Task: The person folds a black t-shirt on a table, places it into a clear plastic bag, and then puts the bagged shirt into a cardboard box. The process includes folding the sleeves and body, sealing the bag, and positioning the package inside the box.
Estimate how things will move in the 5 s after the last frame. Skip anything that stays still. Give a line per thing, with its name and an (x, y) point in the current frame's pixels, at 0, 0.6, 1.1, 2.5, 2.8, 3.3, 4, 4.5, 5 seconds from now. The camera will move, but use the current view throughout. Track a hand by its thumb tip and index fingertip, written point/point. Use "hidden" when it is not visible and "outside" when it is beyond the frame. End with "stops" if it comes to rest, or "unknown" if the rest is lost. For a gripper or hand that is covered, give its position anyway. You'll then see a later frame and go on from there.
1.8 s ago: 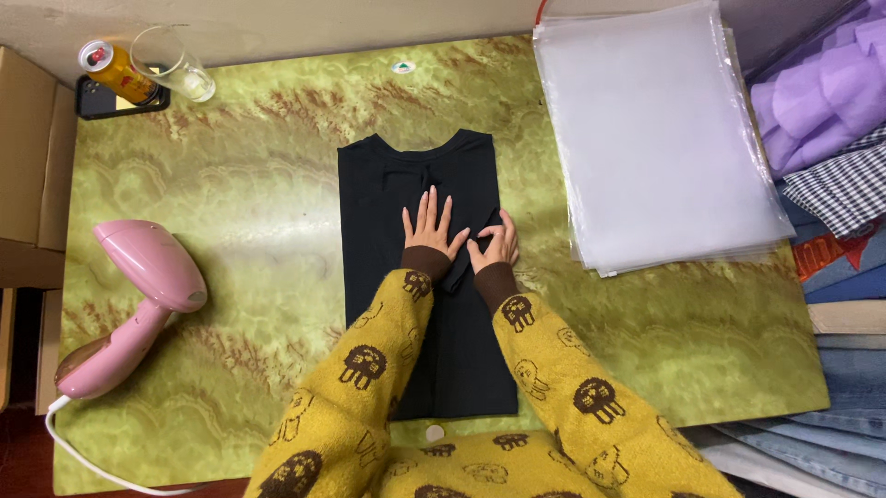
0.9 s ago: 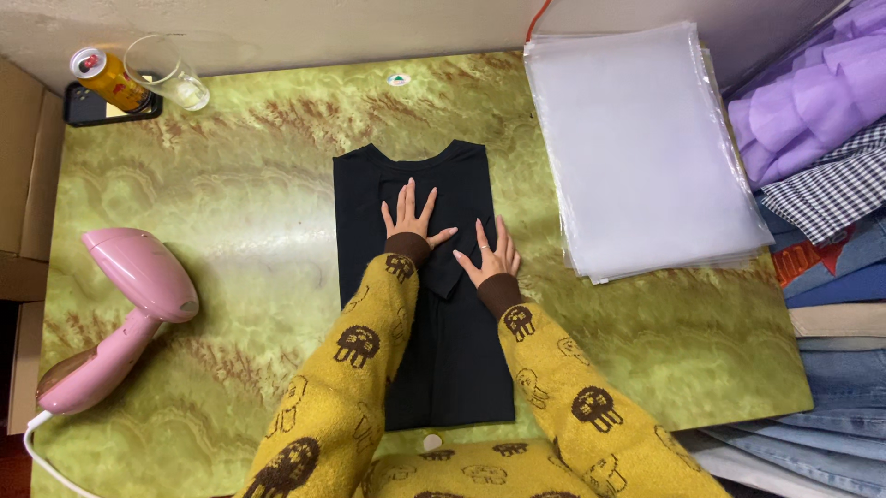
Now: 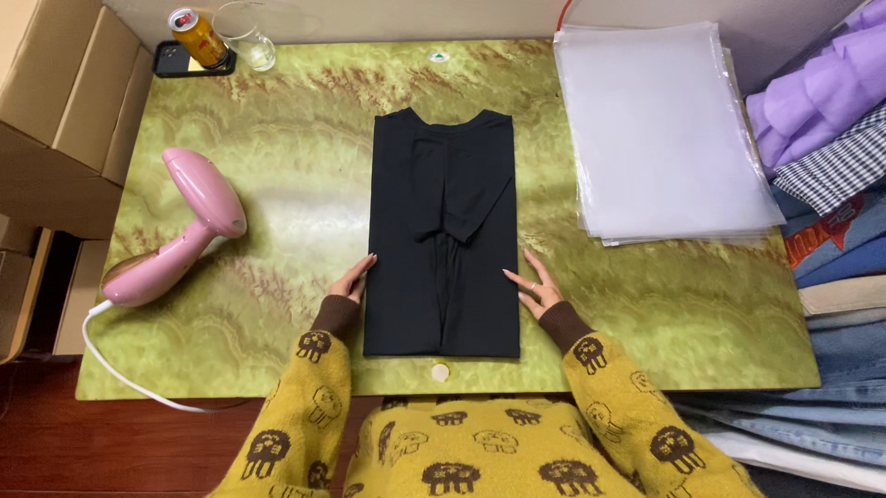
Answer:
black t-shirt: (443, 235) (444, 233) (454, 238) (456, 221) (459, 222) (459, 224) (451, 219) (375, 209) (342, 159)
left hand: (364, 280)/(373, 253) (375, 290)/(394, 275) (399, 257)/(398, 256) (393, 193)/(393, 200) (395, 198)/(388, 199) (395, 212)/(384, 205) (442, 216)/(425, 183) (360, 208)/(340, 180) (326, 161)/(303, 139)
right hand: (519, 293)/(503, 272) (521, 293)/(491, 283) (507, 263)/(507, 250) (519, 205)/(527, 206) (525, 207)/(531, 209) (521, 214)/(534, 216) (465, 227)/(483, 197) (415, 202)/(413, 188) (478, 233)/(489, 216)

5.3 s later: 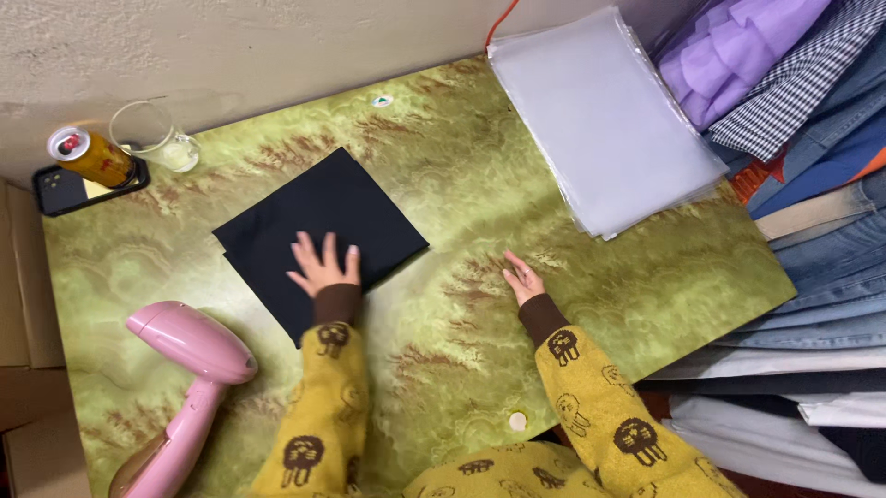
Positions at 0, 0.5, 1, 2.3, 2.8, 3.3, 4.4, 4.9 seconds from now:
clear plastic zip bag: hidden hidden (627, 114) (616, 179) (576, 232) (565, 260) (578, 258) (582, 242)
left hand: (355, 251)/(333, 236) (388, 252)/(374, 229) (543, 220)/(532, 197) (543, 226)/(544, 214) (509, 290)/(510, 275) (434, 314)/(415, 304) (443, 313)/(440, 311) (442, 307)/(439, 309)
right hand: (504, 271)/(507, 251) (546, 280)/(543, 264) (607, 218)/(622, 195) (660, 267)/(661, 271) (549, 306)/(561, 279) (500, 326)/(500, 300) (436, 305)/(434, 302) (438, 303)/(439, 297)

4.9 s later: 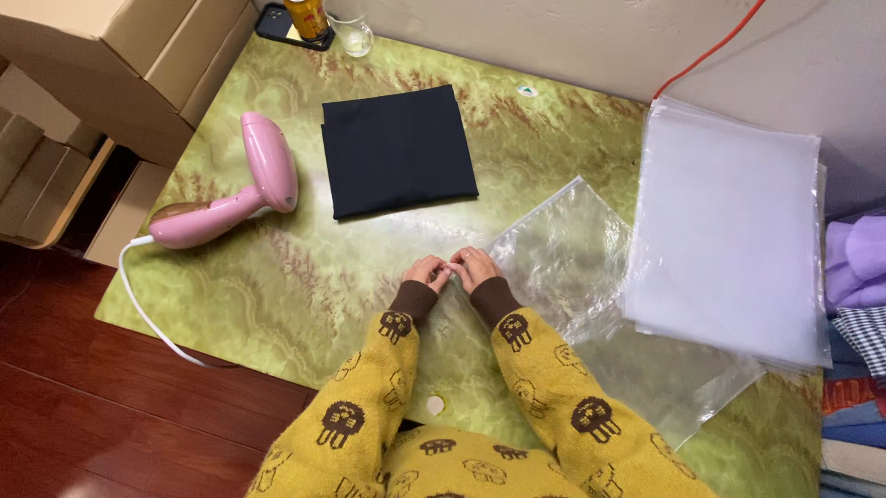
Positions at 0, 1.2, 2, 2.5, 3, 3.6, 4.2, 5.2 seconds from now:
black t-shirt: (397, 151) (397, 151) (397, 151) (397, 151) (397, 151) (397, 151) (396, 150) (402, 170)
clear plastic zip bag: (609, 307) (621, 342) (540, 321) (547, 301) (554, 299) (560, 298) (554, 305) (543, 289)
left hand: (451, 272)/(448, 272) (471, 266)/(470, 277) (400, 267)/(400, 274) (449, 251)/(441, 229) (445, 250)/(449, 232) (475, 240)/(476, 236) (418, 205)/(426, 172) (429, 209)/(434, 196)
right hand: (450, 265)/(455, 263) (568, 256)/(567, 255) (686, 276)/(686, 279) (656, 279)/(660, 290) (557, 261)/(561, 267) (477, 234)/(495, 231) (486, 246)/(490, 248) (474, 232)/(484, 220)

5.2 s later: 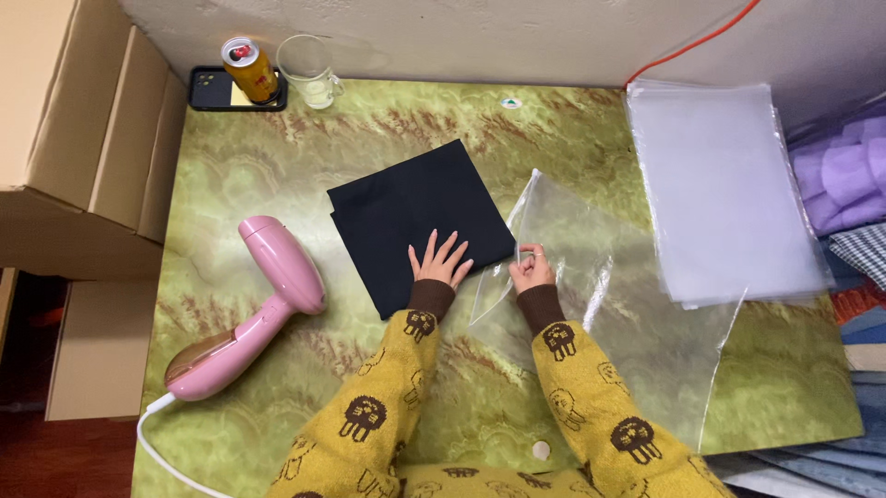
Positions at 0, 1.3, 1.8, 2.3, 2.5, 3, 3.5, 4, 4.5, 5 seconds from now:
black t-shirt: (419, 224) (495, 237) (495, 235) (524, 265) (523, 265) (562, 289) (552, 272) (544, 265) (517, 319) (606, 409)
clear plastic zip bag: (606, 307) (645, 311) (664, 323) (654, 314) (652, 314) (657, 324) (653, 317) (648, 300) (572, 224) (540, 210)
left hand: (470, 261)/(467, 244) (485, 290)/(465, 290) (485, 317)/(490, 294) (499, 314)/(489, 314) (498, 317)/(492, 321) (517, 282)/(518, 272) (522, 247)/(559, 232) (508, 240)/(540, 227) (463, 267)/(471, 236) (471, 320)/(468, 295)
right hand: (515, 267)/(521, 253) (505, 312)/(530, 277) (528, 320)/(533, 296) (516, 328)/(515, 319) (511, 329)/(516, 318) (530, 328)/(536, 308) (544, 328)/(546, 306) (521, 345)/(525, 318) (546, 336)/(539, 321) (596, 314)/(587, 302)

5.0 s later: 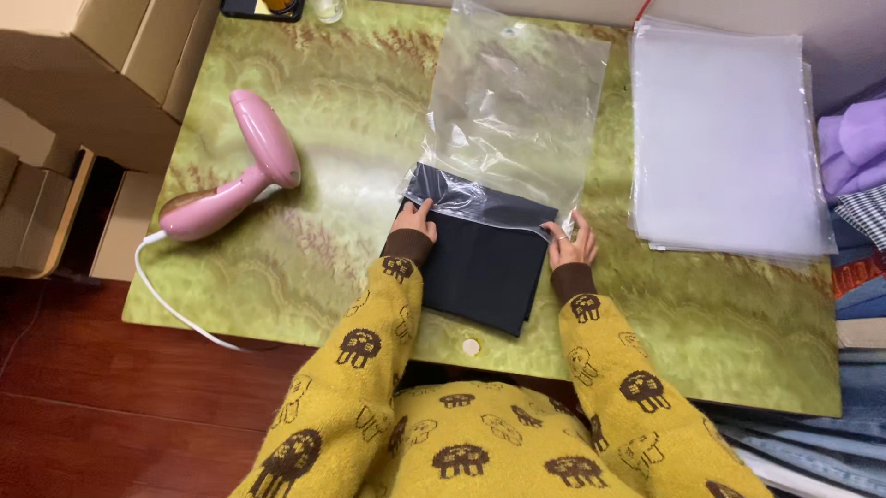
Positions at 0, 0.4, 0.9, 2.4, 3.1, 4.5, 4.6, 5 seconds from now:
black t-shirt: (478, 249) (488, 305) (488, 305) (488, 305) (488, 305) (474, 245) (473, 232) (475, 217)
clear plastic zip bag: (507, 125) (495, 146) (495, 142) (471, 202) (473, 223) (477, 178) (478, 164) (483, 152)
left hand: (428, 224)/(430, 202) (437, 257)/(438, 244) (398, 227)/(392, 224) (367, 306)/(370, 309) (375, 324)/(375, 327) (399, 239)/(391, 235) (403, 225)/(395, 221) (413, 208)/(408, 203)
right hand: (556, 241)/(546, 227) (572, 250)/(589, 243) (577, 247)/(582, 250) (562, 325)/(561, 328) (565, 338)/(563, 338) (546, 263)/(552, 266) (545, 248)/(551, 253) (553, 240)/(553, 247)

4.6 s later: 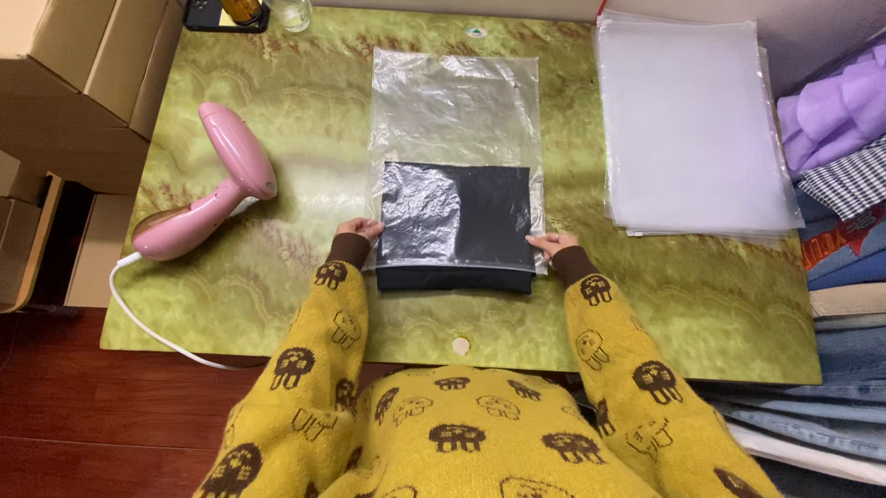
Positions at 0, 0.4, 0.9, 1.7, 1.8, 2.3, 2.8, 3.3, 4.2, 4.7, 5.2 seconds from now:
black t-shirt: (455, 227) (456, 212) (452, 212) (454, 202) (455, 197) (462, 177) (480, 150) (480, 155) (461, 162) (466, 123) (470, 103)
clear plastic zip bag: (455, 159) (459, 147) (458, 145) (463, 142) (467, 137) (477, 133) (488, 126) (481, 138) (457, 157) (461, 155) (464, 150)
left hand: (385, 225)/(377, 222) (394, 207)/(388, 202) (482, 271)/(480, 249) (478, 268)/(489, 225) (480, 261)/(490, 218) (491, 236)/(497, 193) (486, 226)/(509, 176) (471, 223)/(456, 179) (483, 231)/(480, 207) (476, 185)/(481, 162) (477, 174)/(479, 148)
right hand: (528, 238)/(534, 243) (535, 230)/(536, 237) (532, 248)/(534, 255) (534, 248)/(533, 261) (533, 247)/(532, 262) (534, 246)/(533, 264) (536, 247)/(535, 264) (541, 234)/(540, 246) (532, 233)/(536, 242) (533, 237)/(536, 247) (562, 224)/(533, 240)

